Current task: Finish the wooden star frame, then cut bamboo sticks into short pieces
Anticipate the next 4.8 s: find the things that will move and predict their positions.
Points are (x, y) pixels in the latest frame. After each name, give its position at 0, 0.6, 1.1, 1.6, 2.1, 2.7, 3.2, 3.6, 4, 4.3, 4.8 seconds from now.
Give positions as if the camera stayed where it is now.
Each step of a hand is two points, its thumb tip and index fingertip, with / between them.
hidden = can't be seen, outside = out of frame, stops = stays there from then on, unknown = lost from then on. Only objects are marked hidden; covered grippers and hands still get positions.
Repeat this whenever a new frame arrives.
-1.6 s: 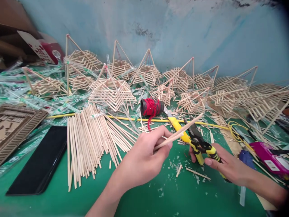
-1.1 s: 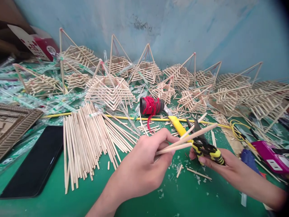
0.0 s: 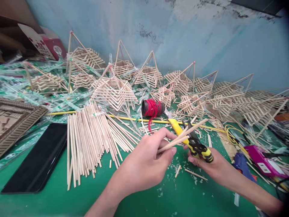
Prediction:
yellow and black snips: (196, 145) (191, 146) (194, 148) (192, 148) (194, 147) (209, 147) (211, 147) (213, 148) (216, 163) (220, 160) (214, 156)
small bunch of bamboo sticks: (176, 140) (175, 141) (177, 148) (180, 154) (154, 136) (165, 151) (184, 131) (184, 140) (185, 147) (190, 152) (190, 155)
left hand: (175, 148)/(178, 150) (171, 149)/(177, 145) (173, 151)/(175, 160) (173, 157)/(174, 168) (161, 137)/(163, 154) (176, 161)/(176, 165) (199, 138)/(189, 135) (194, 152)/(190, 151) (195, 161)/(189, 159) (197, 172)/(189, 168) (197, 177)/(179, 165)
right hand: (188, 159)/(188, 156) (183, 160)/(191, 161) (186, 155)/(189, 161) (183, 156)/(190, 161) (184, 150)/(186, 156) (198, 153)/(194, 154) (202, 151)/(196, 150) (203, 153)/(198, 153) (207, 164)/(204, 156) (234, 167)/(222, 152) (228, 158)/(216, 143)

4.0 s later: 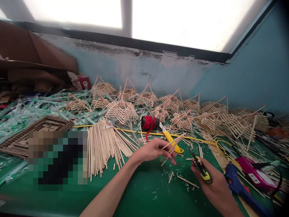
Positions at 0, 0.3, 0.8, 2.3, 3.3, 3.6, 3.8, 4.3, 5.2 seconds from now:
yellow and black snips: (201, 167) (204, 164) (198, 160) (198, 162) (179, 151) (181, 152) (183, 153) (181, 153) (180, 157)
small bunch of bamboo sticks: (170, 148) (173, 151) (173, 153) (175, 156) (163, 136) (166, 137) (169, 139) (169, 136) (161, 151)
left hand: (176, 157)/(174, 159) (176, 163)/(174, 164) (175, 166)/(167, 164) (177, 167)/(171, 168) (162, 139)/(161, 143) (161, 142)/(162, 144) (162, 146)/(167, 148) (157, 145)/(168, 144) (154, 149)/(159, 152)
right hand: (193, 167)/(192, 162) (216, 170)/(204, 156) (210, 162)/(197, 148) (203, 159)/(196, 151) (172, 160)/(177, 162) (174, 157)/(178, 163) (177, 158)/(180, 166) (174, 157)/(177, 163) (171, 157)/(172, 163)

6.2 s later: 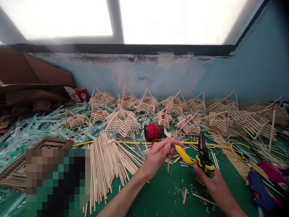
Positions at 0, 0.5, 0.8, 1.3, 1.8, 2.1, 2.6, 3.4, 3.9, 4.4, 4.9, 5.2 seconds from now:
yellow and black snips: (204, 159) (205, 156) (206, 158) (206, 160) (212, 173) (208, 171) (206, 169) (212, 167) (215, 167) (202, 162) (193, 162) (193, 162)
small bunch of bamboo sticks: (169, 151) (175, 156) (174, 155) (174, 152) (168, 144) (171, 147) (173, 149) (176, 150) (179, 153) (175, 147) (169, 148) (171, 148)
left hand: (172, 143)/(181, 149) (184, 159)/(185, 156) (184, 159)/(185, 150) (180, 154)/(180, 161) (170, 148)/(169, 155) (172, 151)/(172, 154) (173, 154)/(173, 158) (174, 157)/(175, 159) (178, 159)/(178, 163) (172, 153)/(176, 146) (168, 150)/(170, 152) (168, 152)/(169, 153)
right hand: (194, 164)/(193, 168) (194, 161)/(194, 166) (196, 163)/(194, 166) (196, 165)/(194, 168) (218, 183)/(213, 168) (219, 184)/(213, 168) (218, 181)/(211, 164) (229, 182)/(219, 163) (239, 182)/(224, 170) (195, 169)/(198, 173) (188, 171)/(193, 175) (186, 175)/(194, 177)

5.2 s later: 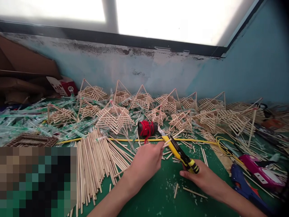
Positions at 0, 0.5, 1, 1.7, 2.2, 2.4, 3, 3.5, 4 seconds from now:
yellow and black snips: (184, 159) (186, 160) (190, 158) (203, 159) (202, 158) (192, 160) (180, 156) (179, 156) (182, 158)
small bunch of bamboo sticks: (164, 145) (166, 147) (171, 146) (172, 150) (163, 148) (170, 156) (169, 147) stops
left hand: (161, 149)/(163, 150) (157, 154)/(164, 146) (169, 147)/(169, 154) (162, 144)/(165, 153) (153, 139)/(151, 148) (164, 130)/(159, 142) (176, 151)/(171, 156) (165, 152)/(163, 160) (165, 151)/(163, 159)
right hand: (178, 171)/(185, 172) (180, 166)/(182, 172) (184, 165)/(184, 169) (194, 165)/(192, 169) (194, 164)/(192, 169) (186, 169)/(189, 174) (177, 165)/(180, 175) (175, 165)/(177, 173) (175, 169)/(180, 171)

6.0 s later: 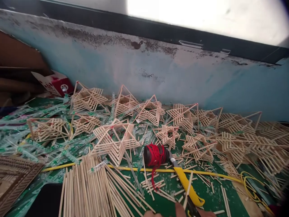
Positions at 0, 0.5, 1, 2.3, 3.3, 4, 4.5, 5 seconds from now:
yellow and black snips: hidden hidden hidden (202, 204) outside outside (211, 216) outside
small bunch of bamboo sticks: hidden hidden outside outside outside (161, 205) outside (189, 190)

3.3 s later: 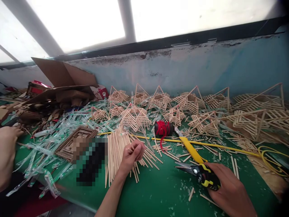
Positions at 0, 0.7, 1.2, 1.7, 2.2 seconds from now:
yellow and black snips: (202, 174) (205, 173) (212, 171) (215, 171) (218, 171)
small bunch of bamboo sticks: (137, 151) (162, 149) (165, 133) (179, 135) (174, 140)
left hand: (140, 145)/(146, 151) (161, 158)/(160, 158) (176, 130)/(173, 130) (188, 138)/(189, 141) (182, 139)/(184, 142)
right hand: (212, 180)/(204, 165) (217, 179)/(210, 164) (217, 175)/(214, 163) (220, 173)/(216, 163) (221, 172)/(218, 163)

